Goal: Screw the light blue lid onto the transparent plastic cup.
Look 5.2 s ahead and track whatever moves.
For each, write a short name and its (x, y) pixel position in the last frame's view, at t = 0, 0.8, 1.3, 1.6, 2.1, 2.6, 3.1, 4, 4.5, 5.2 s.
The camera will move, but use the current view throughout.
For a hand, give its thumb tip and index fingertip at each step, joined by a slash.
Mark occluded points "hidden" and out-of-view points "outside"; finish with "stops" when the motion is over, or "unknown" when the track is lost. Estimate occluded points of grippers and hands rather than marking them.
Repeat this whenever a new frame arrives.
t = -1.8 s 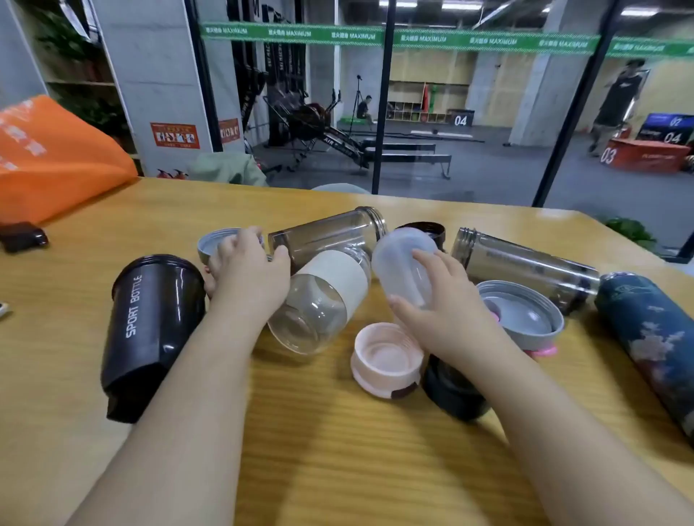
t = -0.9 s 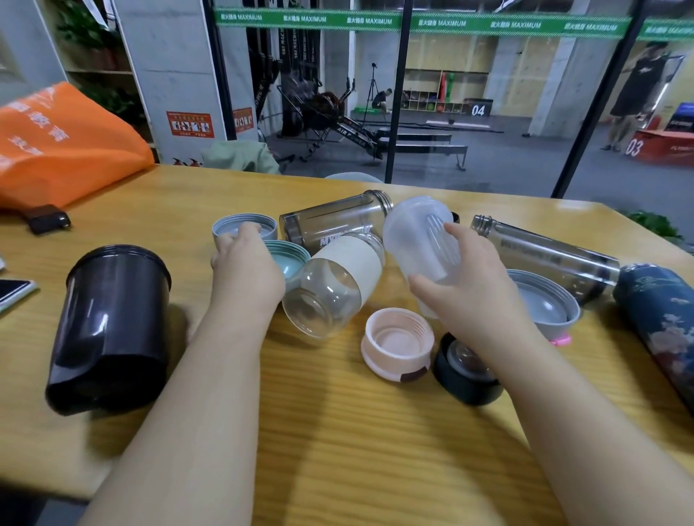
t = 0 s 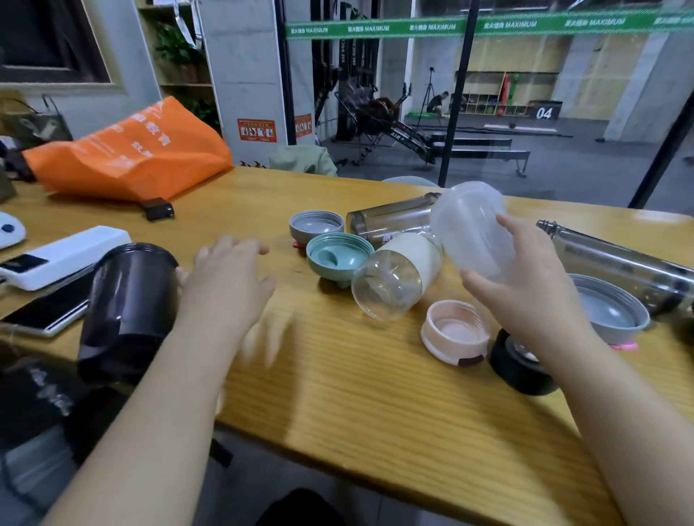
translucent plastic shaker cup: (474, 231) (467, 233) (470, 233) (469, 233) (471, 232) (474, 234) (477, 234) (476, 233) (478, 229) (489, 212)
light blue lid: (339, 257) (339, 257) (339, 257) (339, 257) (339, 257) (339, 257) (339, 257) (339, 257) (355, 244) (399, 173)
black sport bottle: (128, 312) (125, 296) (271, 280) (272, 281) (267, 269) (277, 263) (279, 233) (281, 228) stops
left hand: (273, 272)/(266, 242) (172, 302)/(175, 253) (283, 285)/(277, 224) (296, 272)/(281, 220) (306, 247)/(293, 210) (303, 262)/(265, 216) (302, 231)/(228, 173) (339, 255)/(353, 234) (353, 255)/(350, 259) (395, 177)/(385, 202)
right hand: (468, 270)/(498, 210) (462, 274)/(495, 212) (462, 273)/(495, 211) (461, 273)/(494, 211) (463, 271)/(495, 209) (465, 271)/(497, 210) (467, 271)/(499, 210) (467, 270)/(497, 209) (469, 266)/(501, 206) (473, 254)/(521, 197)

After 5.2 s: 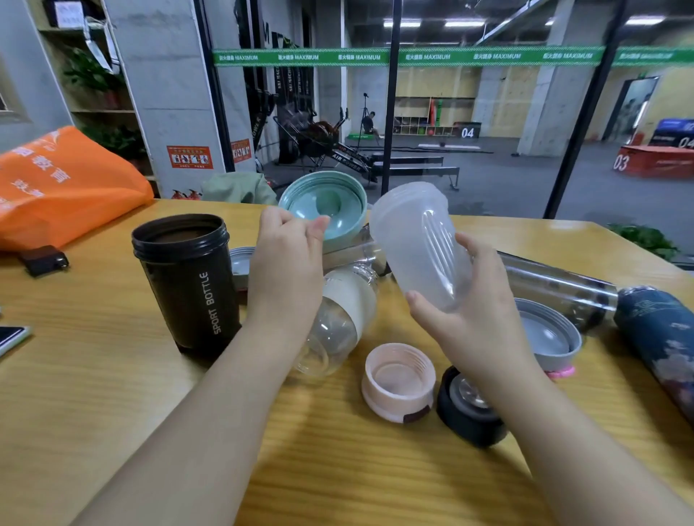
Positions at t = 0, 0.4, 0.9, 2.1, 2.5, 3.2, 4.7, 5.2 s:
translucent plastic shaker cup: (421, 245) (406, 249) (410, 252) (400, 268) (397, 270) (401, 265) (422, 281) (418, 276)
light blue lid: (323, 208) (310, 233) (308, 228) (325, 211) (324, 217) (318, 226) (341, 250) (333, 245)
left hand: (317, 214)/(311, 241) (276, 253)/(285, 238) (303, 257)/(306, 241) (330, 222)/(313, 179) (333, 240)/(325, 208) (340, 260)/(313, 202) (367, 299)/(346, 216) (368, 314)/(343, 220)
right hand: (409, 293)/(450, 227) (392, 299)/(433, 229) (399, 299)/(437, 232) (422, 341)/(438, 256) (422, 335)/(431, 250) (419, 335)/(453, 250) (450, 291)/(430, 269) (470, 279)/(439, 284)

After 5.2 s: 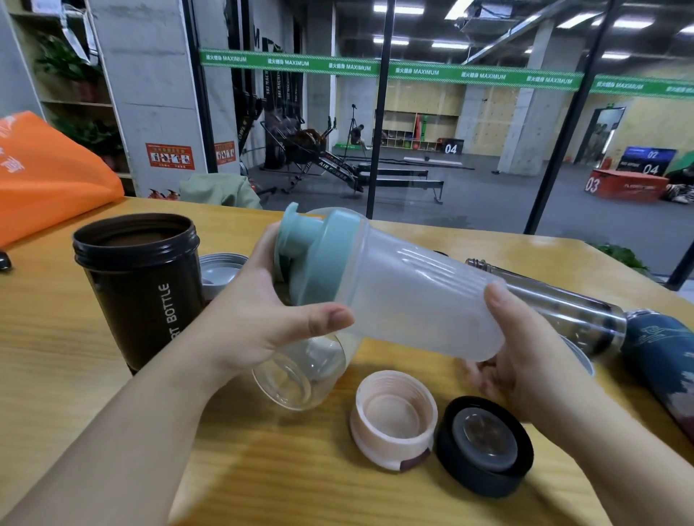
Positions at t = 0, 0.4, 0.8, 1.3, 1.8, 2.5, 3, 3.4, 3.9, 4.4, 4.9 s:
translucent plastic shaker cup: (421, 295) (410, 274) (419, 291) (410, 281) (409, 290) (408, 289) (396, 281) (403, 285) (398, 281) (400, 282) (410, 286)
light blue lid: (321, 255) (300, 238) (314, 243) (302, 238) (310, 242) (313, 236) (296, 229) (304, 233) (301, 233) (304, 234) (312, 236)
left hand: (368, 346)/(338, 226) (345, 290)/(316, 217) (352, 316)/(322, 209) (351, 287)/(311, 211) (347, 287)/(319, 220) (342, 281)/(324, 206) (329, 258)/(315, 213) (332, 271)/(319, 212) (327, 261)/(313, 214) (337, 261)/(317, 214) (336, 277)/(315, 204)
right hand: (485, 301)/(442, 304) (444, 340)/(461, 245) (518, 313)/(455, 310) (427, 356)/(481, 243) (490, 310)/(449, 314) (504, 310)/(439, 323) (417, 358)/(460, 255) (470, 324)/(438, 296) (417, 352)/(464, 248) (427, 332)/(451, 255) (472, 322)/(444, 277)

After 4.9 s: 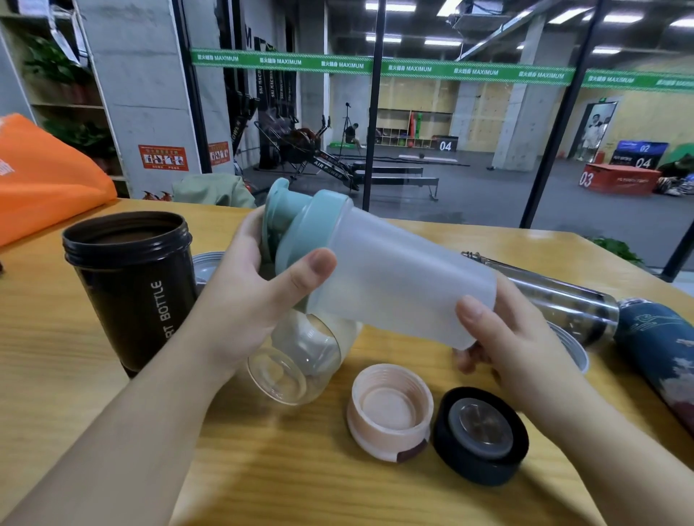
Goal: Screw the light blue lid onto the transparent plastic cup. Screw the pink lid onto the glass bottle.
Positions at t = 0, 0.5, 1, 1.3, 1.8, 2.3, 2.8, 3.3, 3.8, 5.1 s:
translucent plastic shaker cup: (404, 279) (409, 286) (402, 284) (417, 298) (438, 309) (453, 311) (436, 277) (444, 220) (458, 203) (471, 241)
light blue lid: (305, 230) (305, 238) (313, 226) (338, 238) (389, 262) (482, 236) (475, 208) (476, 158) (473, 149) (481, 200)
glass bottle with white sleeve: (300, 355) (300, 355) (300, 355) (300, 355) (300, 355) (314, 336) (319, 333) (336, 300) (353, 306) (352, 303)
left hand: (328, 269)/(307, 199) (340, 285)/(319, 213) (341, 272)/(313, 204) (363, 298)/(333, 200) (311, 253)/(324, 200) (359, 329)/(329, 263) (346, 334)/(337, 266) (351, 312)/(334, 247) (351, 316)/(342, 267) (347, 309)/(341, 264)
right hand: (466, 312)/(438, 269) (472, 297)/(433, 294) (438, 340)/(458, 240) (402, 381)/(429, 257) (403, 376)/(434, 246) (418, 330)/(458, 257) (411, 281)/(457, 233) (423, 225)/(473, 184) (440, 205)/(484, 165) (453, 246)/(479, 238)

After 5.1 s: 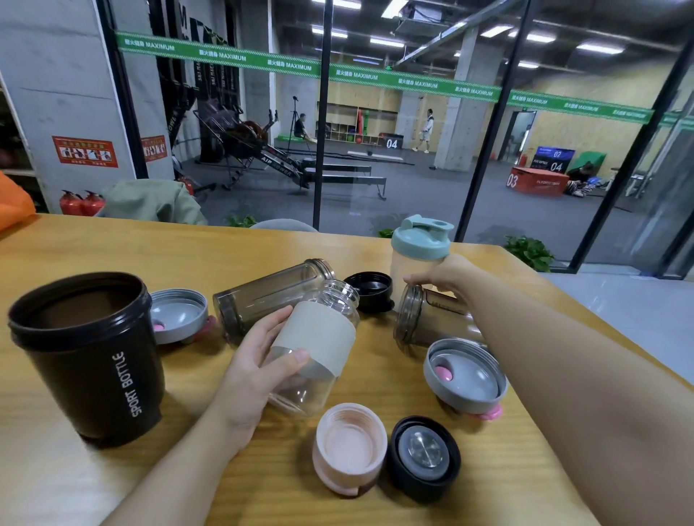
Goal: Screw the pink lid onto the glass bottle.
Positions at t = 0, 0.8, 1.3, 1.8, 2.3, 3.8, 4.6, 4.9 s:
translucent plastic shaker cup: (414, 271) (415, 291) stops
light blue lid: (422, 237) (422, 252) stops
glass bottle with white sleeve: (311, 348) (297, 331) (291, 314) (300, 317) (312, 321) (331, 357) (321, 353) (323, 356)
pink lid: (349, 448) (349, 448) (349, 448) (349, 453) (386, 387) (412, 350) (406, 350) (408, 355)
left hand: (308, 361)/(299, 308) (263, 314)/(297, 318) (231, 300)/(298, 294) (240, 301)/(296, 301) (244, 303)/(296, 315) (288, 322)/(309, 324) (270, 315)/(303, 319) (274, 316)/(306, 322)
right hand: (400, 277)/(422, 267) (373, 412)/(383, 402) (400, 499)/(372, 427) (354, 505)/(332, 375) (374, 432)/(371, 346) (409, 392)/(406, 315) (411, 396)/(401, 310) (431, 362)/(402, 337)

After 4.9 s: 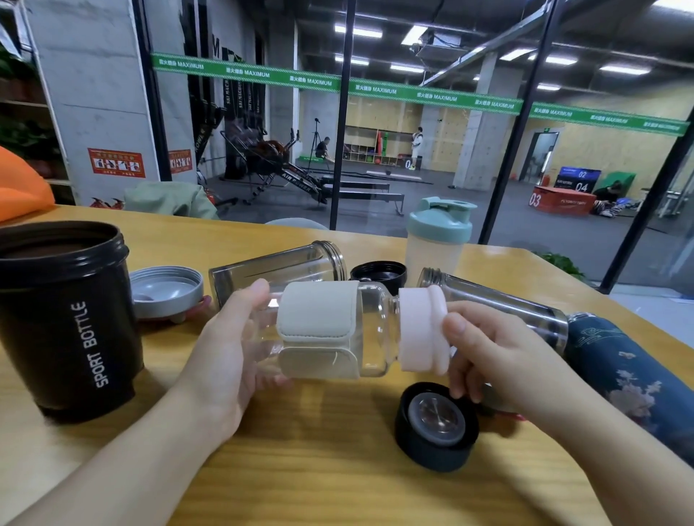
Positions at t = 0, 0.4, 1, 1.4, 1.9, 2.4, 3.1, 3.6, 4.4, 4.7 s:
pink lid: (423, 330) (422, 314) (423, 319) (427, 330) (423, 325) (421, 321) (419, 317) (425, 327) (427, 331) (430, 335)
left hand: (267, 280)/(305, 293) (264, 278)/(304, 296) (266, 279)/(304, 291) (272, 281)/(308, 297) (270, 278)/(308, 296) (268, 278)/(306, 293) (266, 277)/(304, 294) (272, 278)/(309, 297) (278, 281)/(312, 301) (283, 285)/(312, 302)
right hand: (452, 327)/(416, 311) (425, 370)/(443, 248) (425, 372)/(437, 249) (439, 349)/(416, 283) (438, 376)/(416, 284) (415, 378)/(431, 255) (427, 382)/(424, 265) (450, 331)/(422, 275) (435, 354)/(429, 262) (431, 343)/(415, 304)

